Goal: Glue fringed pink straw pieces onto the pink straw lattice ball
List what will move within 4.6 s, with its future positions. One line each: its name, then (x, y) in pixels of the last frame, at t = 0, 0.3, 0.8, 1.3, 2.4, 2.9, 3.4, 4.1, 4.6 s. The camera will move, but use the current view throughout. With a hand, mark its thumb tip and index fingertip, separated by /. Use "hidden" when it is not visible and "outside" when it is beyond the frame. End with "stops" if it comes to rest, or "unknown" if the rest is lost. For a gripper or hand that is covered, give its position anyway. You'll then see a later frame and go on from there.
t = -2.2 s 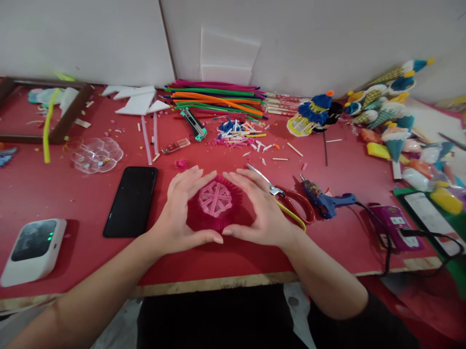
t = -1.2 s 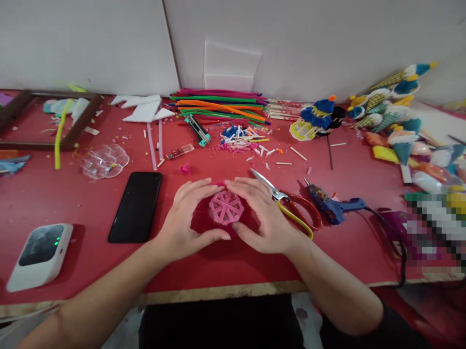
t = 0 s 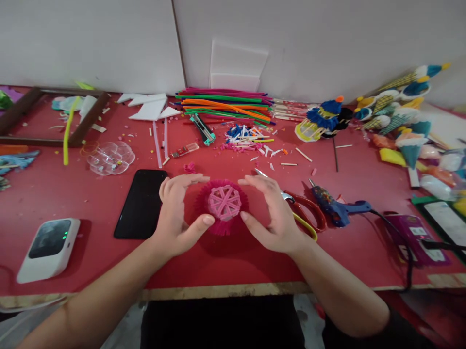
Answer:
left hand: (214, 216)/(207, 178) (222, 226)/(219, 181) (224, 225)/(218, 178) (217, 221)/(216, 178) (220, 220)/(221, 181) (220, 219)/(221, 183) (220, 218)/(221, 181) stops
right hand: (245, 213)/(243, 180) (231, 224)/(236, 177) (229, 225)/(233, 176) (231, 224)/(232, 177) (227, 228)/(233, 174) (226, 225)/(231, 178) (225, 223)/(231, 176) (240, 211)/(242, 167) (237, 208)/(238, 169)

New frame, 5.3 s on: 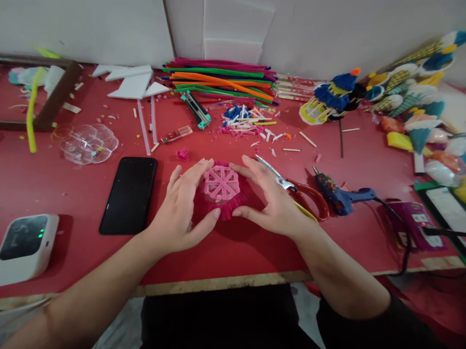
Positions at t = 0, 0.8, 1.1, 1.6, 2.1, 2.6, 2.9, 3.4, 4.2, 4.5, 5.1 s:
left hand: (215, 210)/(213, 166) (207, 206)/(220, 170) (206, 199)/(224, 173) (212, 200)/(220, 178) (209, 201)/(214, 162) (224, 212)/(215, 163) (225, 207)/(215, 165) (223, 209)/(217, 173) (228, 221)/(214, 159) (227, 215)/(218, 163) (214, 204)/(217, 170)
right hand: (229, 217)/(237, 155) (224, 217)/(236, 158) (221, 230)/(236, 160) (225, 219)/(236, 160) (224, 220)/(244, 154) (232, 213)/(247, 150) (231, 211)/(249, 149) (229, 220)/(245, 153) (233, 216)/(265, 146) (229, 224)/(268, 141) (223, 219)/(260, 146)

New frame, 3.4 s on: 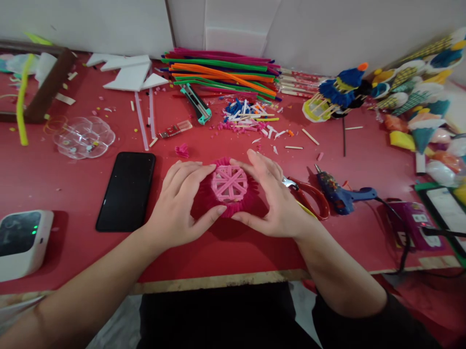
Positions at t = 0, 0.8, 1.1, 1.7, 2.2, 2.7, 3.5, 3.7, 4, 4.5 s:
pink straw lattice ball with fringe: (229, 185) (227, 188) (227, 187) (224, 186) (223, 183) (224, 181) (222, 177) (222, 178) (222, 178) (221, 182)
left hand: (223, 207)/(217, 170) (228, 219)/(214, 156) (227, 213)/(218, 159) (213, 202)/(217, 166) (223, 211)/(213, 160) (220, 204)/(214, 158) (215, 203)/(214, 154) (215, 202)/(212, 152) (220, 206)/(213, 152) (175, 172)/(182, 158)
right hand: (229, 218)/(247, 149) (233, 214)/(268, 142) (229, 222)/(271, 138) (223, 217)/(263, 143) (229, 212)/(271, 138) (229, 207)/(270, 140) (231, 200)/(237, 159) (232, 200)/(238, 159) (233, 200)/(237, 159) (270, 177)/(261, 171)

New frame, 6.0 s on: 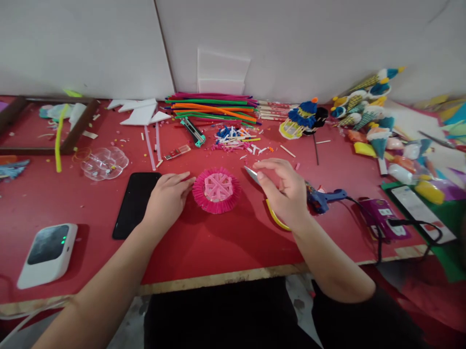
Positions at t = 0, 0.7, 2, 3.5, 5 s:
long magenta straw: hidden hidden (221, 206) (223, 221) (221, 212)
left hand: (186, 187)/(195, 182) (169, 188)/(186, 170) (215, 210)/(211, 213) (217, 223)/(218, 227) (225, 216)/(217, 220)
right hand: (261, 174)/(253, 170) (215, 122)/(212, 120) (233, 206)/(226, 208) (227, 219)/(228, 222) (228, 209)/(230, 206)

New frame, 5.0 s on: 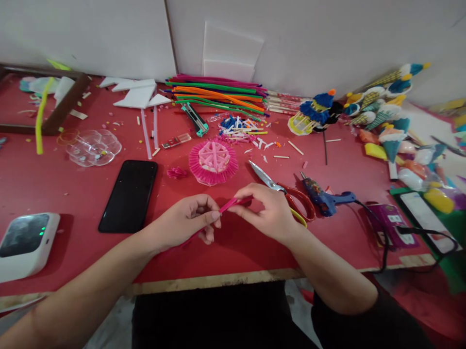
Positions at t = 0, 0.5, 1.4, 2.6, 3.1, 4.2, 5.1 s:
long magenta straw: (221, 210) (212, 227) (208, 221) (218, 210) (223, 208) (218, 212) (204, 210)
left hand: (226, 215)/(216, 218) (228, 213)/(220, 217) (227, 211)/(220, 219) (223, 210)/(219, 222) (222, 211)/(217, 224) (224, 215)/(221, 219) (219, 202)/(210, 205)
right hand: (229, 207)/(231, 204) (227, 201)/(230, 192) (224, 210)/(224, 211) (227, 207)/(214, 200) (224, 210)/(224, 209) (230, 196)/(238, 204) (293, 205)/(286, 200)

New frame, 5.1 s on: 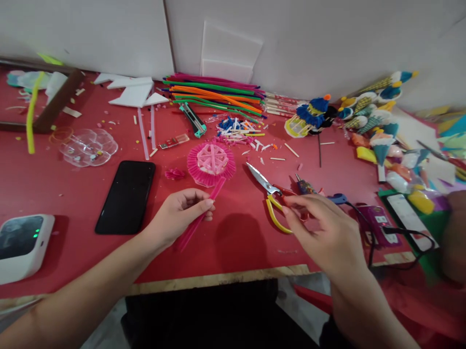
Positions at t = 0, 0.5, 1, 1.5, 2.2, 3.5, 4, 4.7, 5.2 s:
long magenta straw: (202, 212) (204, 219) (224, 224) (226, 217) (228, 217) (220, 218) (221, 218) (212, 233) (203, 232)
left hand: (217, 204)/(208, 207) (219, 207)/(212, 211) (226, 209)/(222, 213) (226, 206)/(225, 210) (225, 205)/(226, 210) (221, 203)/(219, 206) (218, 198)/(214, 192) (206, 184)/(202, 186) (219, 207)/(210, 206)
right hand: (288, 207)/(281, 202) (210, 200)/(212, 206) (215, 198)/(223, 205) (215, 193)/(222, 201) (214, 194)/(224, 199) (212, 194)/(221, 198) (213, 193)/(223, 197) (210, 205)/(216, 209) (204, 212)/(208, 218)

